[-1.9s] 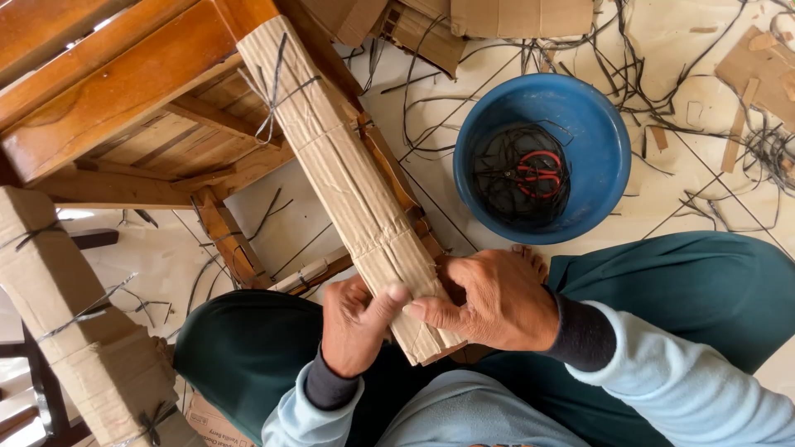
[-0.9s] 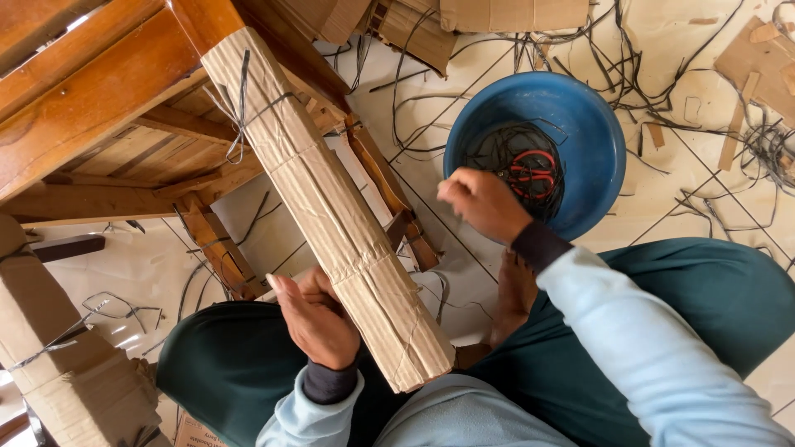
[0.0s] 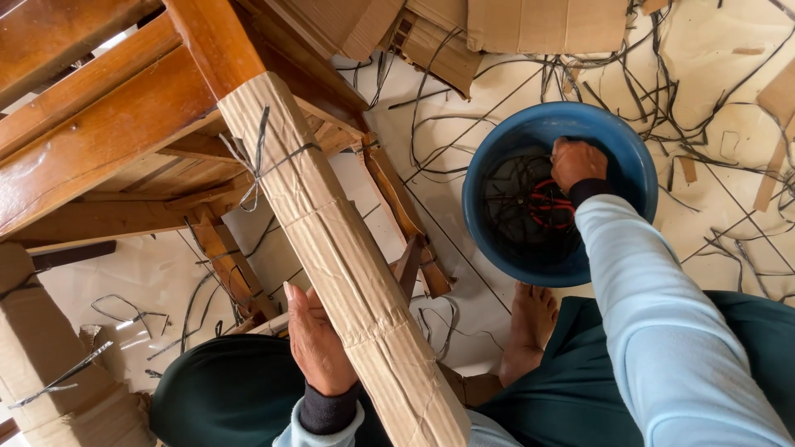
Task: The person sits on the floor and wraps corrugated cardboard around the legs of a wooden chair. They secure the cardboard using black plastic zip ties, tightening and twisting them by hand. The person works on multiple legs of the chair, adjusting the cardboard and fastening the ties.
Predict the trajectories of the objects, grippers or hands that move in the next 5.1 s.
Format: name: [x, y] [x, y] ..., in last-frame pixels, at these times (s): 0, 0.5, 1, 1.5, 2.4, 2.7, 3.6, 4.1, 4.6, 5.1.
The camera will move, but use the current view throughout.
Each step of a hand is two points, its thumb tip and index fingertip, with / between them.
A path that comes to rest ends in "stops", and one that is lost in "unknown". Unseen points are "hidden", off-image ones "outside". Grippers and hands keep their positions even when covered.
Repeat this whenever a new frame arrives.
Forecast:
black plastic tie: hidden [544, 152] hidden hidden [329, 236] [395, 235] [321, 223] [316, 234] [302, 236] [308, 264]
left hand: [289, 292]/[345, 273] [269, 324]/[338, 352] [369, 299]/[393, 295] [391, 300]/[409, 306] [341, 234]/[354, 228] [268, 253]/[287, 248] [335, 233]/[348, 236] [280, 232]/[313, 241] [256, 222]/[299, 226] [300, 286]/[291, 254]
right hand: [556, 159]/[559, 159] [564, 115]/[562, 126] [503, 229]/[494, 235] [442, 302]/[441, 289] [380, 243]/[377, 239] [394, 204]/[402, 221] [303, 212]/[328, 222] [341, 217]/[339, 221] [319, 232]/[296, 223] [321, 244]/[341, 259]

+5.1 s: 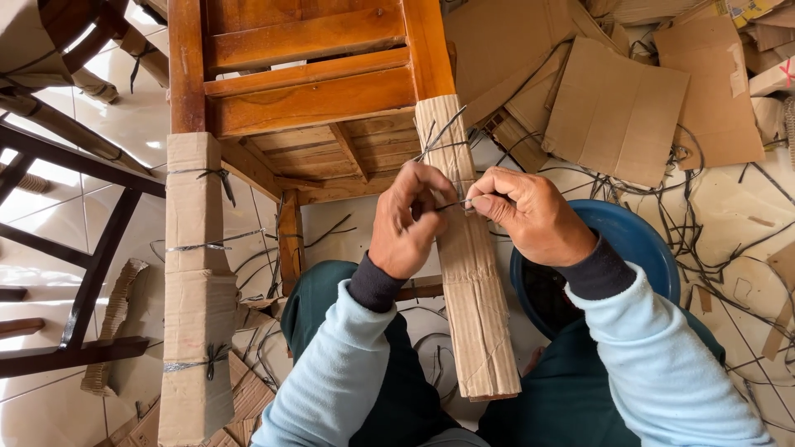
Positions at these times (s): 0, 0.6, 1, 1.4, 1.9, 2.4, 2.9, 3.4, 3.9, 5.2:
black plastic tie: [455, 204] [465, 200] [455, 191] [460, 214] [471, 208] [481, 204] [473, 206] [469, 209] [519, 196] [476, 208]
left hand: [440, 218]/[449, 192] [458, 205]/[458, 210] [450, 182]/[450, 187] [443, 183]/[438, 184] [465, 214]/[462, 221] [465, 203]/[460, 223] [433, 176]/[440, 203] [455, 185]/[453, 211] [510, 190]/[491, 208] [466, 169]/[464, 196]
right hand: [473, 190]/[475, 209] [475, 189]/[470, 193] [472, 193]/[464, 191] [478, 192]/[479, 210] [479, 188]/[477, 202] [502, 184]/[514, 197] [519, 189]/[519, 213] [498, 170]/[491, 204] [540, 164]/[530, 193] [508, 163]/[500, 189]

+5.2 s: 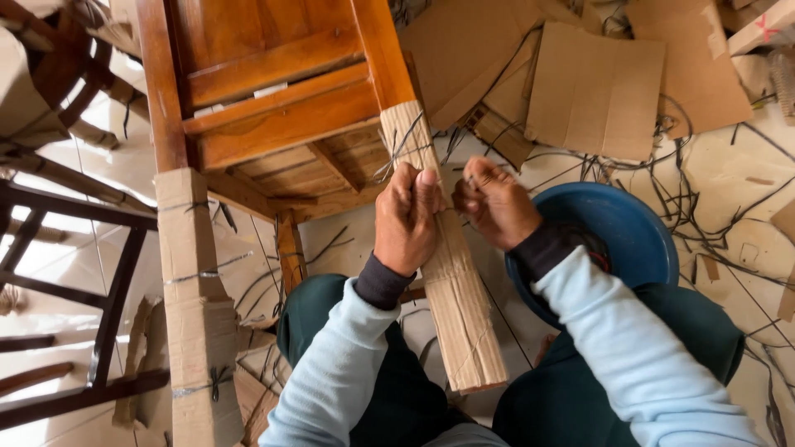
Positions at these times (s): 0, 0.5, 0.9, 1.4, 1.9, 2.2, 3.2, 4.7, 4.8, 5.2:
black plastic tie: [447, 207] [471, 203] [469, 202] [459, 195] [461, 199] [452, 191] [450, 201] [449, 205] [451, 205] [442, 210]
left hand: [426, 172]/[430, 197] [453, 179]/[444, 203] [467, 212]/[461, 200] [461, 199]/[459, 201] [447, 195]/[444, 197] [444, 193]/[438, 196] [445, 215]/[429, 179] [446, 210]/[444, 210] [442, 211]/[442, 211] [421, 223]/[423, 227]
right hand: [475, 160]/[471, 185] [505, 157]/[499, 185] [496, 169]/[498, 207] [465, 182]/[461, 191] [471, 194]/[470, 193] [455, 197]/[452, 181] [456, 197]/[452, 197] [456, 194]/[456, 199] [457, 191]/[460, 198] [470, 196]/[481, 215]

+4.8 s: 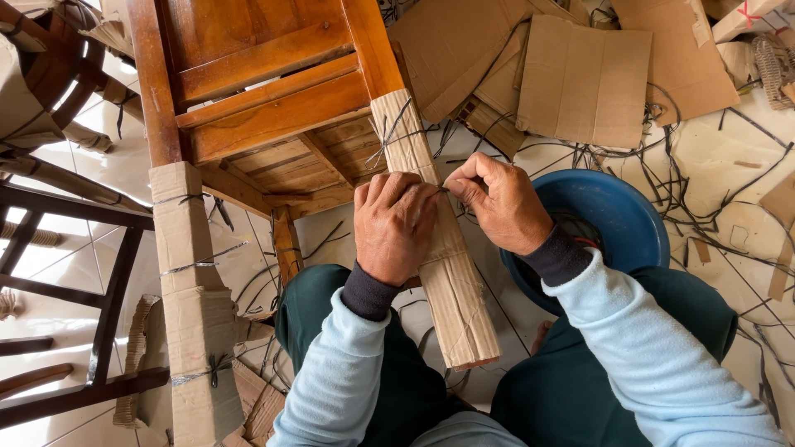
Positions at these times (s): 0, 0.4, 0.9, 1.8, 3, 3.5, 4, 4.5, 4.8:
left hand: [434, 196]/[434, 195] [414, 208]/[417, 212] [438, 197]/[443, 203] [432, 220]/[404, 202] [443, 310]/[461, 307] [464, 318]/[476, 298] [459, 318]/[471, 306] [458, 311]/[475, 308] [465, 306]/[478, 308]
right hand: [449, 176]/[452, 183] [462, 181]/[474, 200] [460, 173]/[465, 192] [474, 164]/[479, 174] [464, 341]/[490, 363] [474, 338]/[492, 369] [510, 321]/[527, 355] [558, 214]/[543, 209] [547, 231]/[546, 235]

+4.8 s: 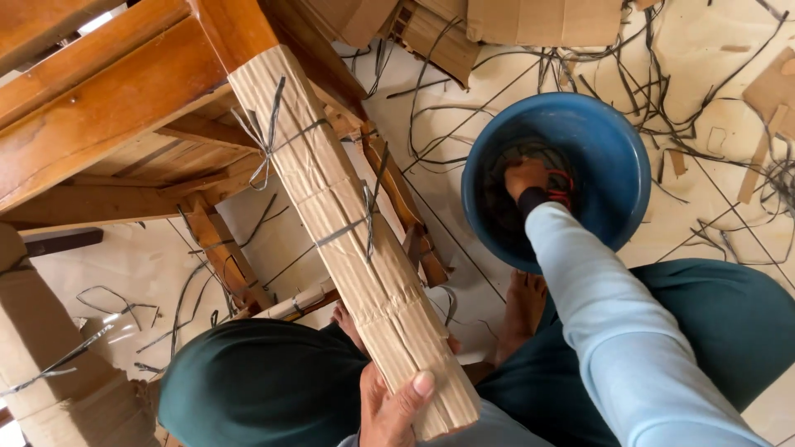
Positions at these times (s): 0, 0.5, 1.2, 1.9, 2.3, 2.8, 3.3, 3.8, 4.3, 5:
black plastic tie: hidden hidden [487, 257] [415, 355] [380, 357] [432, 313] [434, 320] [472, 388] [445, 346] [439, 335]
left hand: [428, 368]/[445, 337] [432, 374]/[454, 339] [426, 369]/[443, 337] outside/[411, 410] [310, 363]/[340, 392] [403, 320]/[419, 341] [475, 360]/[489, 388] [445, 408]/[451, 403] [432, 393]/[441, 381] [427, 369]/[434, 355]
right hand: [513, 165]/[512, 168] [517, 170]/[513, 169] [534, 327]/[506, 316] [460, 410]/[466, 404] [484, 348]/[494, 356] [480, 310]/[473, 331] [463, 338]/[446, 350] [503, 372]/[502, 377] [503, 323]/[479, 315] [479, 320]/[454, 301]

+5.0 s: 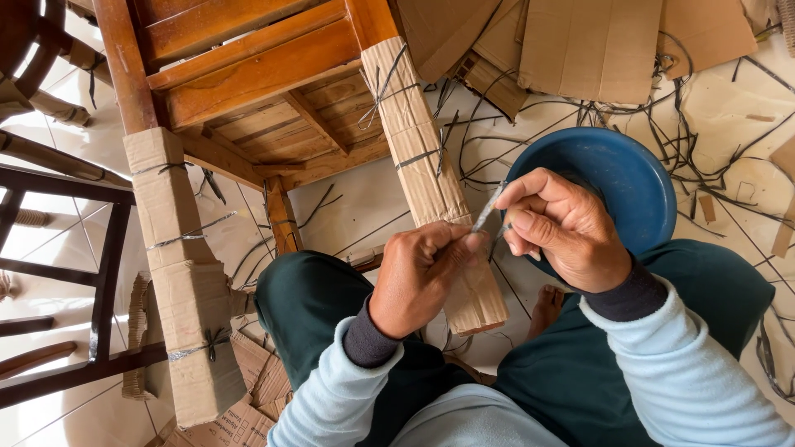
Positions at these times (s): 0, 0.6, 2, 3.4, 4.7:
black plastic tie: [484, 223] [482, 233] [460, 277] [478, 286] [484, 273]
left hand: [474, 237]/[479, 240] [482, 252]/[462, 271] [452, 287]/[438, 235] [464, 289]/[463, 294] [486, 287]/[474, 304]
right hand: [516, 217]/[498, 204] [505, 217]/[470, 214] [470, 262]/[474, 283] [490, 303]/[506, 339] [497, 219]/[498, 253]

